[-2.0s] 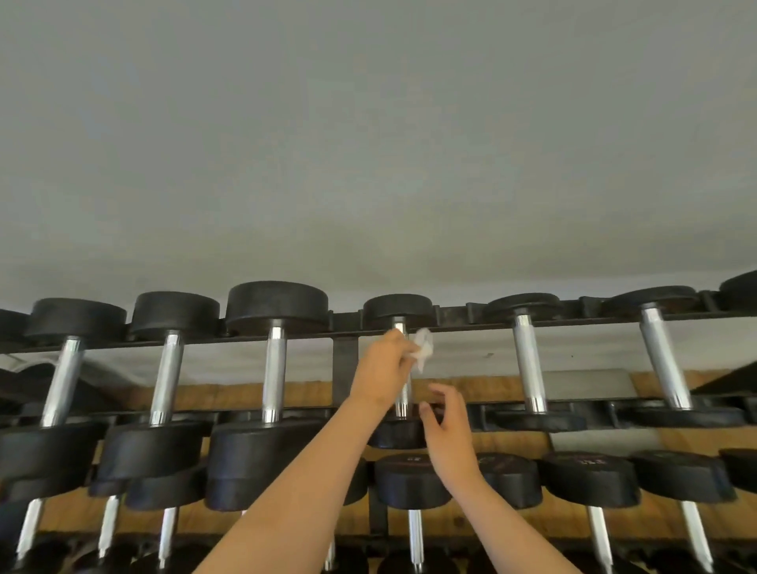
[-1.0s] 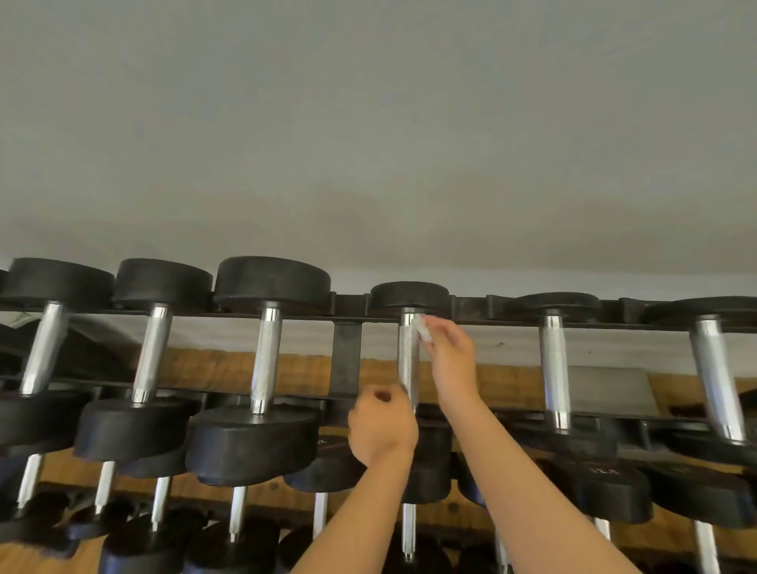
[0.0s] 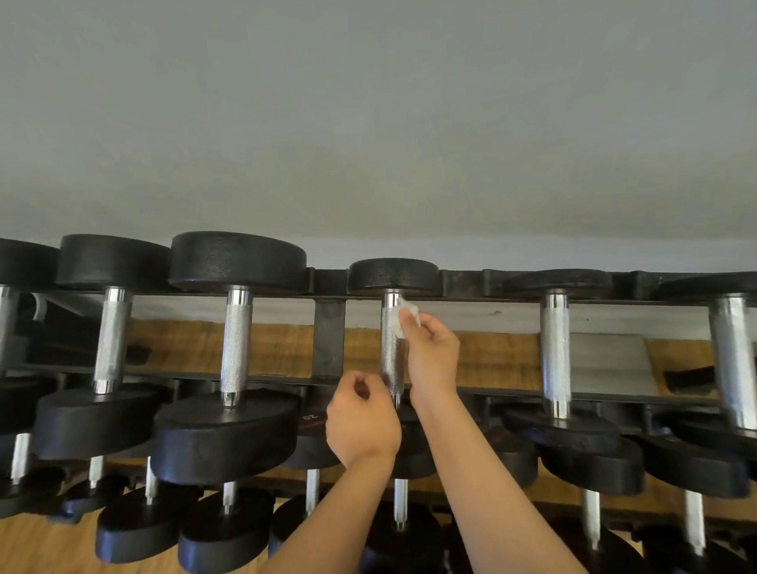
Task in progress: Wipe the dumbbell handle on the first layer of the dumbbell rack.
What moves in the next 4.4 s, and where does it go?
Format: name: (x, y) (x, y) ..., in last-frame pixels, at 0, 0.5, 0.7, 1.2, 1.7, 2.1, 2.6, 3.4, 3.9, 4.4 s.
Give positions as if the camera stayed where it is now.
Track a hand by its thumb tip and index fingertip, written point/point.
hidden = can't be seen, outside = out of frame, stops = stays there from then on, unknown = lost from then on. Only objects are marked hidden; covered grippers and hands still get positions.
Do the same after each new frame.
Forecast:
small white wipe: (406, 317) (405, 312) (405, 311) (408, 308) (407, 308) (406, 310) (404, 324) (404, 315) (407, 324) (403, 333)
left hand: (365, 376)/(380, 388) (384, 358)/(383, 379) (385, 361)/(384, 379) (381, 360)/(380, 381) (382, 360)/(381, 378) (380, 363)/(380, 381) (378, 363)/(381, 380) (382, 366)/(382, 382) (380, 373)/(380, 381) (382, 383)/(381, 385)
right hand: (405, 309)/(397, 313) (410, 301)/(398, 315) (406, 302)/(397, 306) (410, 298)/(404, 301) (412, 298)/(401, 305) (411, 299)/(398, 309) (412, 314)/(396, 325) (408, 309)/(392, 321) (410, 318)/(395, 318) (406, 327)/(391, 341)

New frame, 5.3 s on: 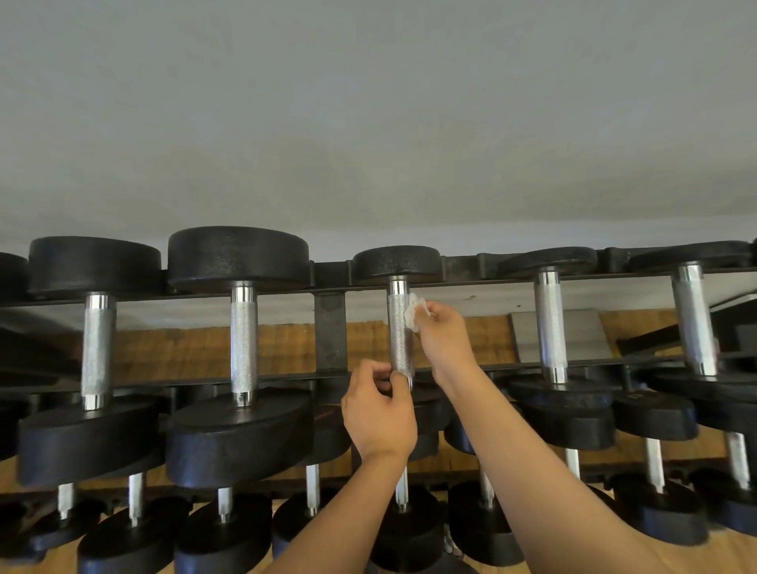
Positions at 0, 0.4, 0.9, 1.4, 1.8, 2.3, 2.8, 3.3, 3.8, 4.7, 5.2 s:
small white wipe: (414, 312) (412, 324) (413, 339) (412, 352) (412, 367) (414, 371) (407, 376) (402, 376) (401, 340) (405, 319) (405, 299)
left hand: (398, 370)/(399, 370) (398, 370)/(399, 372) (402, 366)/(397, 368) (394, 381)/(396, 371) (398, 378)/(395, 367) (395, 379)/(396, 376) (379, 385)/(388, 383) (392, 381)/(390, 380) (387, 383)/(389, 385) (386, 387)/(392, 388) (385, 389)/(391, 389)
right hand: (416, 308)/(405, 307) (415, 318)/(405, 320) (419, 332)/(410, 334) (418, 347)/(411, 347) (411, 363)/(413, 361) (413, 372)/(421, 375) (406, 376)/(413, 371) (399, 383)/(413, 382) (401, 346)/(417, 344) (401, 320)/(415, 324) (398, 303)/(413, 308)

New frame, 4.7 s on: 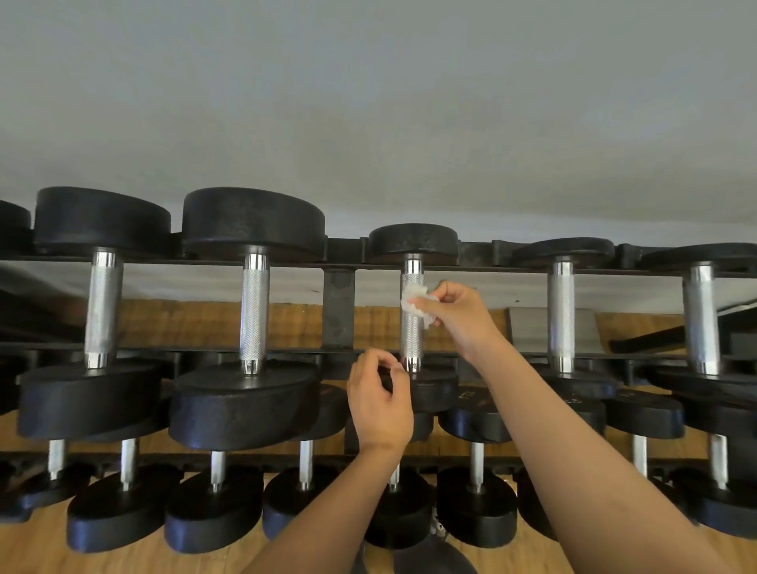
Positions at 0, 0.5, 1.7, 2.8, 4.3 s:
small white wipe: (418, 301) (418, 280) (406, 352) (404, 355) (412, 360)
left hand: (395, 366)/(401, 367) (394, 368)/(399, 368) (408, 360)/(406, 340) (397, 352)/(399, 330) (413, 358)/(401, 353)
right hand: (414, 301)/(427, 305) (411, 284)/(426, 290) (405, 365)/(408, 366) (419, 362)/(402, 364) (450, 340)/(435, 346)

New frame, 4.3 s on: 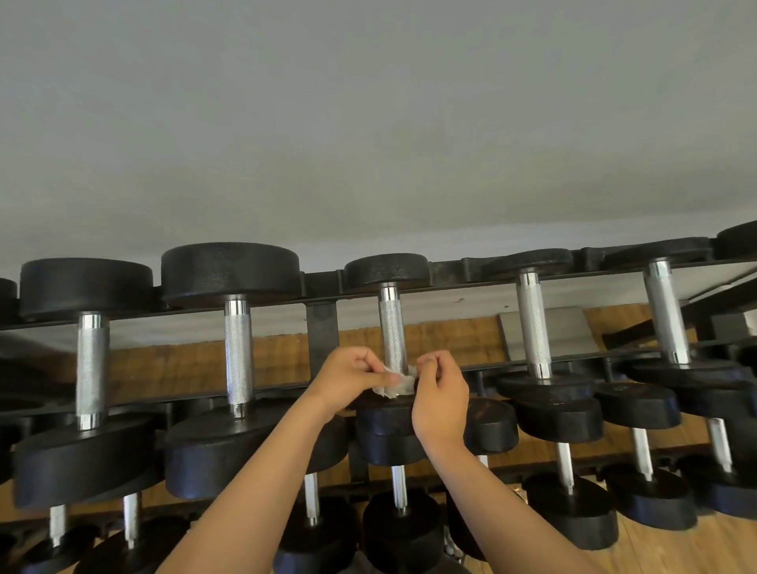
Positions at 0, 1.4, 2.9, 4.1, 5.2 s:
left hand: (397, 381)/(385, 377) (391, 387)/(386, 381) (397, 385)/(384, 366) (403, 389)/(386, 380) (404, 367)/(394, 369)

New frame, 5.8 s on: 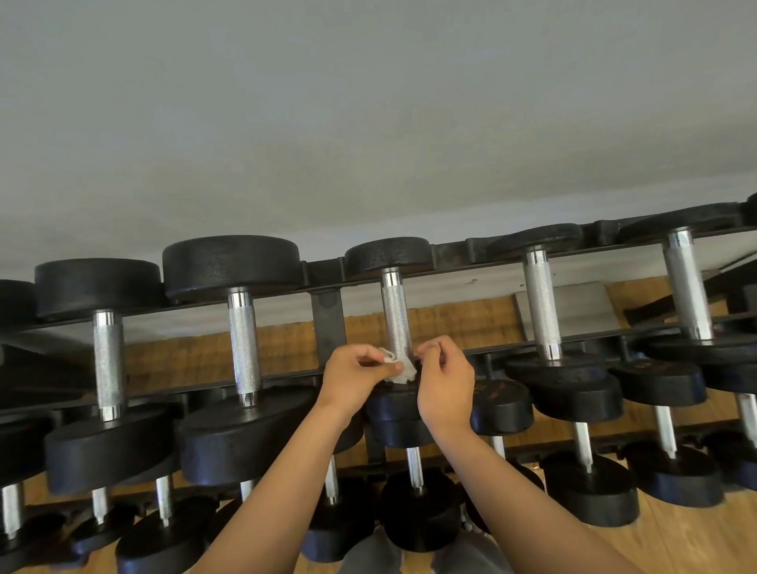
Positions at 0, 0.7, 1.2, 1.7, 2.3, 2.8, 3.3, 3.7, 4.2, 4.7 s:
small white wipe: (400, 367) (401, 360) (395, 342) (394, 337) (389, 314) (384, 293) (375, 290) (377, 291) (379, 301) (403, 371)
left hand: (400, 367)/(394, 364) (405, 360)/(397, 349) (391, 339)/(391, 338) (391, 332)/(392, 330) (386, 308)/(387, 303) (393, 288)/(389, 288) (380, 287)/(388, 291) (384, 284)/(384, 297) (386, 293)/(383, 306) (403, 369)/(388, 373)

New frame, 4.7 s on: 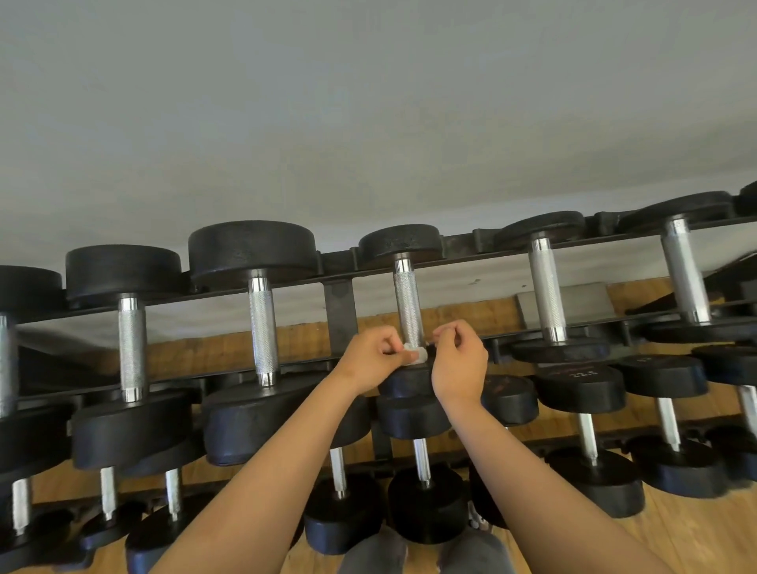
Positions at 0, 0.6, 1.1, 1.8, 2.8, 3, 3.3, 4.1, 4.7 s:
small white wipe: (415, 354) (400, 350) (450, 369) (638, 352) (506, 337) (509, 341) (527, 345) (627, 244) (558, 215)
left hand: (415, 352)/(401, 356) (401, 353)/(392, 354) (461, 373)/(457, 367) (553, 377)/(537, 338) (504, 372)/(513, 352) (505, 368)/(509, 343) (511, 360)/(517, 340) (558, 289)/(547, 289) (553, 288)/(548, 301)
right hand: (448, 329)/(434, 337) (454, 331)/(442, 341) (461, 379)/(455, 358) (648, 357)/(648, 345) (516, 378)/(511, 366) (515, 360)/(505, 353) (558, 388)/(548, 375) (638, 257)/(636, 247) (572, 225)/(565, 219)

